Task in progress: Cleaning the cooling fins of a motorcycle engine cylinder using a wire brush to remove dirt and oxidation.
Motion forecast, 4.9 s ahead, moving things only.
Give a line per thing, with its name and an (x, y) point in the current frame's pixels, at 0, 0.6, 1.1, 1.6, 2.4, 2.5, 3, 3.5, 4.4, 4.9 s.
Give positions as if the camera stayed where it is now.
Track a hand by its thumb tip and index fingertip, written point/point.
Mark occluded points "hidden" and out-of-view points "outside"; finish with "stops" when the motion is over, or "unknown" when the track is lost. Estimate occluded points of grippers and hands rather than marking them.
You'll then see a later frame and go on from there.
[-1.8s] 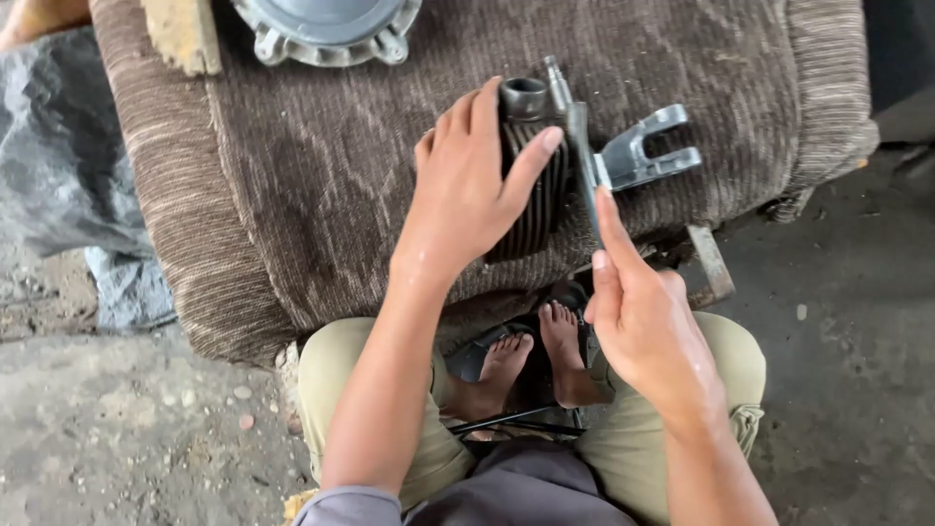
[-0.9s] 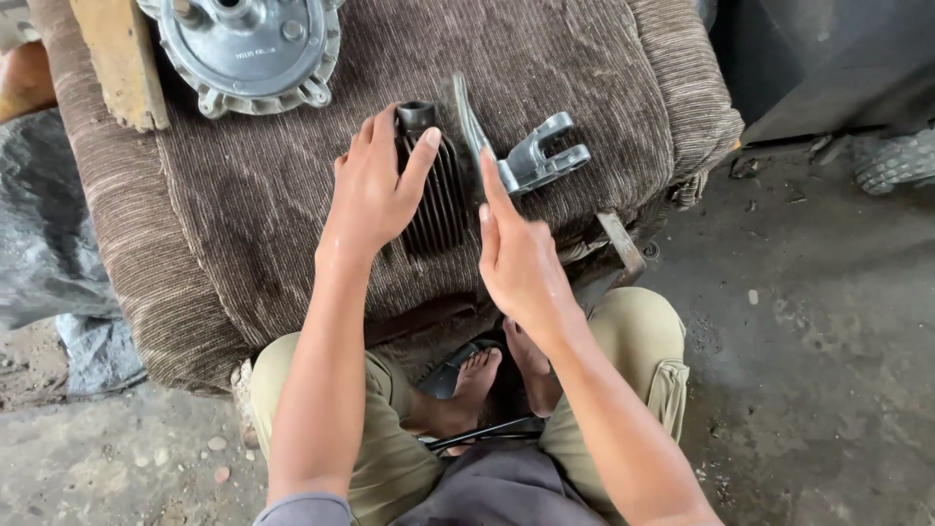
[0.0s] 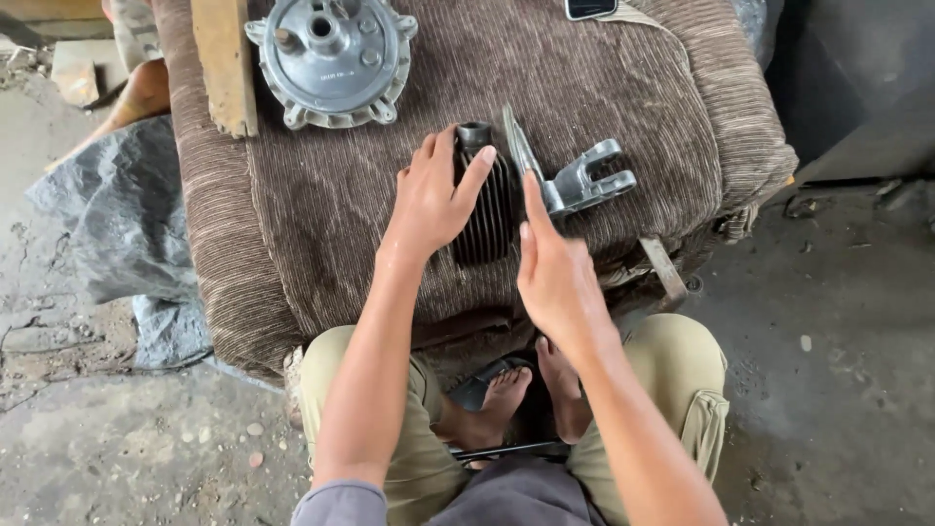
wire brush with red handle: (532, 183) (541, 252) (543, 191) (557, 250) (522, 290) (528, 270) (526, 270) (525, 275) (524, 255) (529, 239)
right hand: (531, 230)/(527, 174) (545, 292)/(555, 232) (539, 241)/(560, 176) (552, 296)/(575, 257) (519, 333)/(537, 295) (523, 315)/(541, 275) (524, 316)/(540, 275) (524, 321)/(540, 283) (520, 306)/(539, 261) (521, 287)/(542, 240)

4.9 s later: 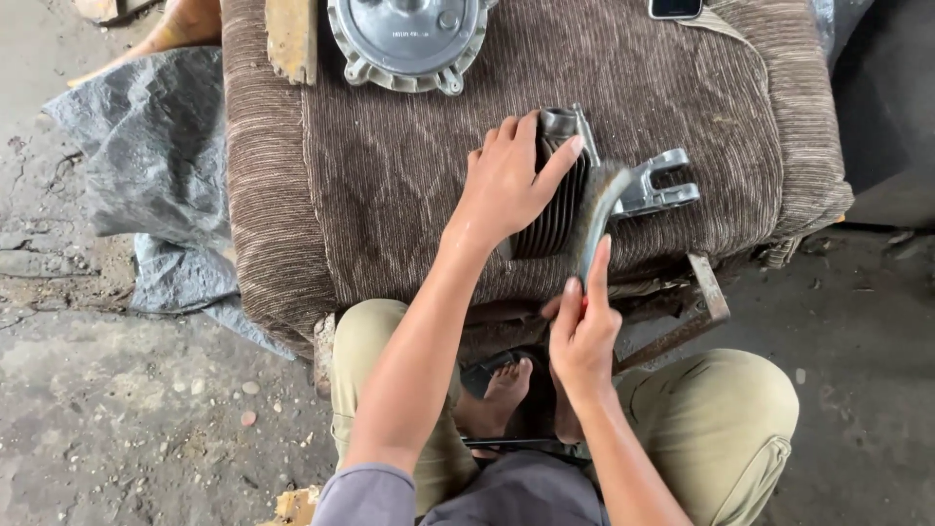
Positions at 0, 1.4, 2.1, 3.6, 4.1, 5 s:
wire brush with red handle: (592, 238) (602, 213) (609, 217) (588, 250) (581, 272) (596, 218)
right hand: (574, 286)/(606, 242) (591, 257)/(624, 204) (591, 262)/(626, 207) (575, 293)/(611, 250) (569, 307)/(603, 265) (580, 254)/(618, 210)

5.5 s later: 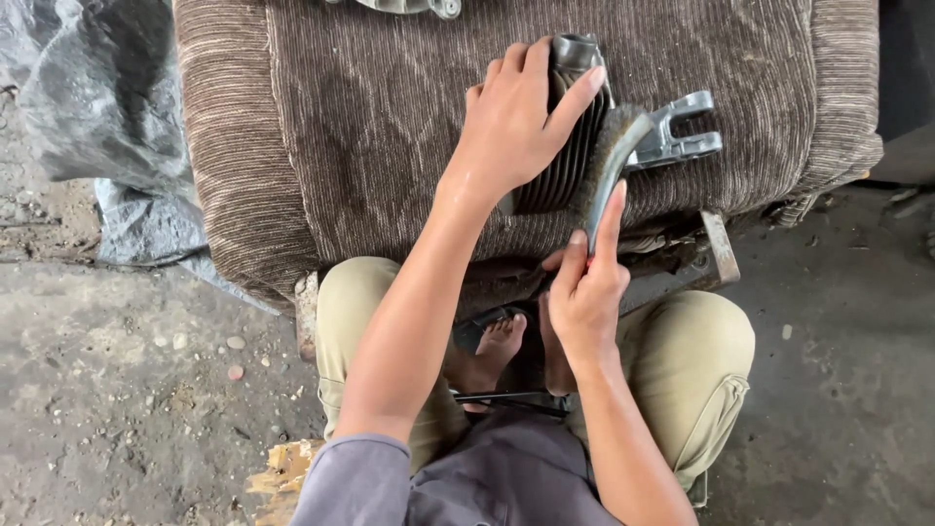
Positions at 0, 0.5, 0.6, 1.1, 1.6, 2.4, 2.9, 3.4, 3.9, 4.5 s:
wire brush with red handle: (598, 194) (608, 153) (609, 148) (593, 203) (554, 285) (548, 268) (554, 246) (558, 230) (560, 239) (576, 194)
left hand: (594, 77)/(560, 52) (592, 79)/(558, 56) (592, 80)/(558, 57) (589, 81)/(554, 55) (589, 80)/(552, 52) (591, 80)/(558, 54) (592, 79)/(552, 51) (604, 87)/(553, 40) (617, 109)/(550, 32) (624, 163)/(548, 29)
right hand: (578, 235)/(624, 192) (590, 203)/(635, 155) (591, 198)/(638, 147) (568, 240)/(617, 201) (544, 320)/(574, 279) (544, 300)/(558, 261) (550, 285)/(560, 248) (555, 267)/(526, 290) (555, 272)/(535, 304) (569, 230)/(546, 216)

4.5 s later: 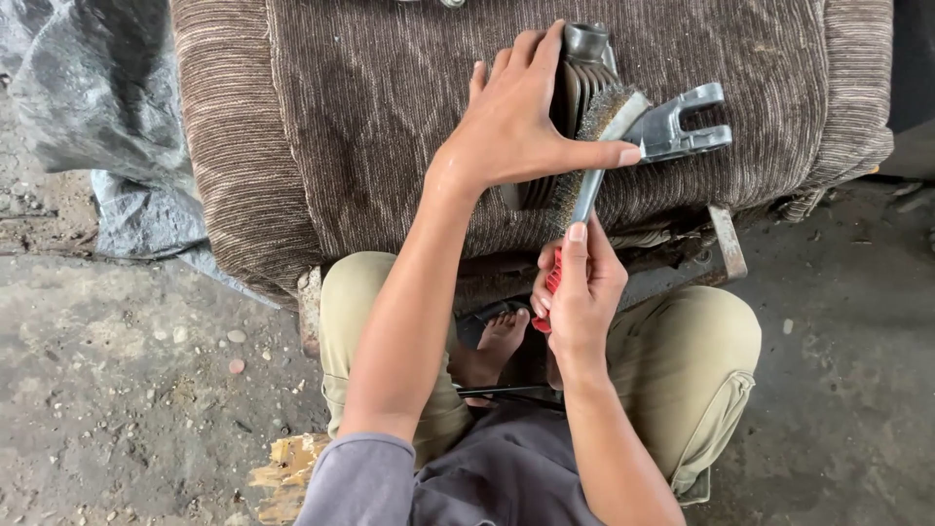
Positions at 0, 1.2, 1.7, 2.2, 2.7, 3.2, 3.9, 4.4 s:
left hand: (635, 159)/(558, 19) (627, 179)/(561, 22) (637, 127)/(557, 21) (628, 170)/(562, 23) (634, 151)/(556, 23) (634, 152)/(556, 24) (627, 179)/(561, 19) (628, 169)/(559, 23)
right hand: (577, 227)/(553, 212) (560, 265)/(598, 220) (565, 233)/(610, 183) (560, 256)/(601, 214) (565, 248)/(608, 198) (563, 246)/(609, 200) (562, 264)/(601, 218) (562, 260)/(603, 213)

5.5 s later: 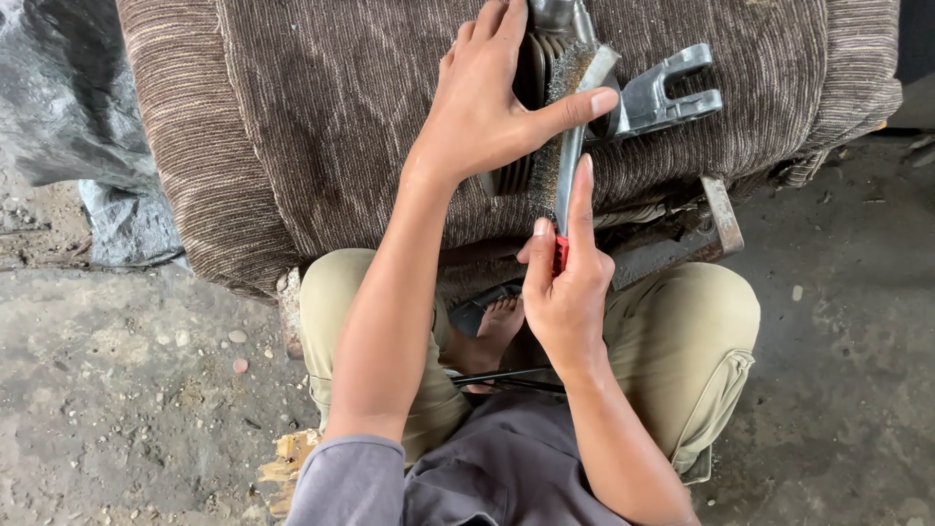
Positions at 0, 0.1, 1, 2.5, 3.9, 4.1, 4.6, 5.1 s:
wire brush with red handle: (564, 152) (563, 155) (559, 175) (559, 169) (564, 140) (559, 173) (568, 138) (572, 90)
left hand: (610, 98)/outside (613, 104)/outside (607, 138)/outside (608, 119)/outside (604, 84)/(538, 19) (600, 138)/outside (608, 81)/outside (589, 26)/outside
right hand: (546, 223)/(587, 166) (544, 224)/(587, 169) (543, 243)/(582, 192) (541, 238)/(583, 181) (546, 216)/(588, 155) (542, 240)/(579, 188) (547, 212)/(589, 150) (562, 174)/(601, 87)

